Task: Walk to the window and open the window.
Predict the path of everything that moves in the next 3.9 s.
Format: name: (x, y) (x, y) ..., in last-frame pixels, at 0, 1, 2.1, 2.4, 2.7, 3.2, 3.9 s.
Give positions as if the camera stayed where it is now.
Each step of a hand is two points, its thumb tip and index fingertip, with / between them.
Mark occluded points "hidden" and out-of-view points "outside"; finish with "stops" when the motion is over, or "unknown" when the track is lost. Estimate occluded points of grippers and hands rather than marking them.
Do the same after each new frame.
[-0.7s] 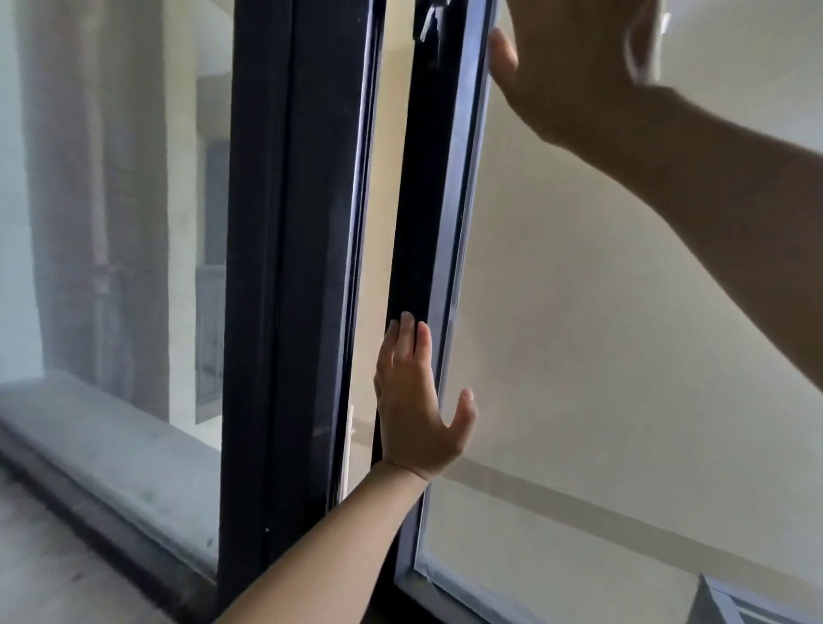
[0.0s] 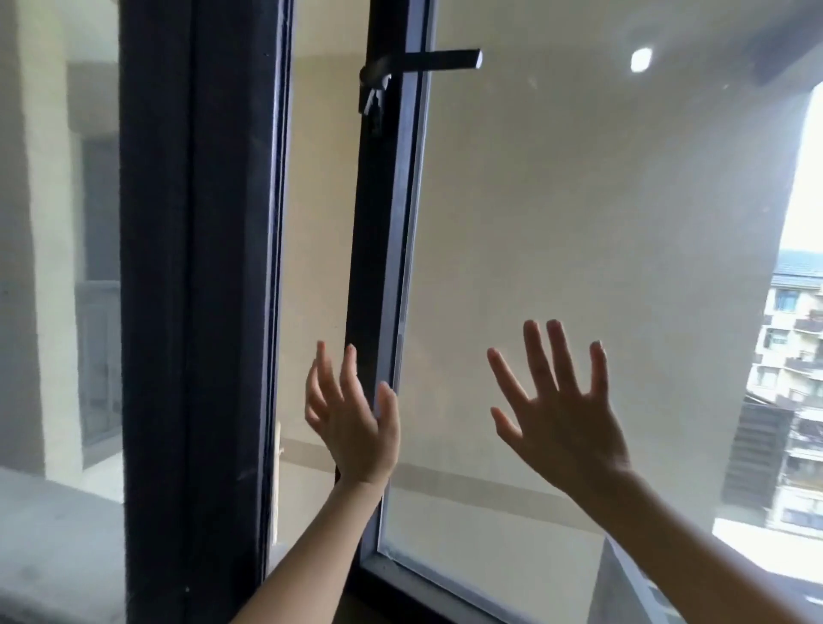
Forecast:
black-framed glass window sash: (604, 296) (592, 349) (622, 345) (602, 385) (621, 397) (618, 381) (633, 364)
left hand: (380, 375)/(351, 346) (417, 360)/(408, 364) (441, 385)/(449, 396) (443, 383)/(450, 393) (466, 380)/(476, 389) (464, 381)/(473, 385) (479, 405)/(469, 422)
right hand: (500, 400)/(504, 341) (505, 384)/(516, 342) (513, 373)/(531, 334) (512, 373)/(531, 340) (519, 374)/(539, 337) (527, 372)/(548, 336) (650, 579)/(649, 511)

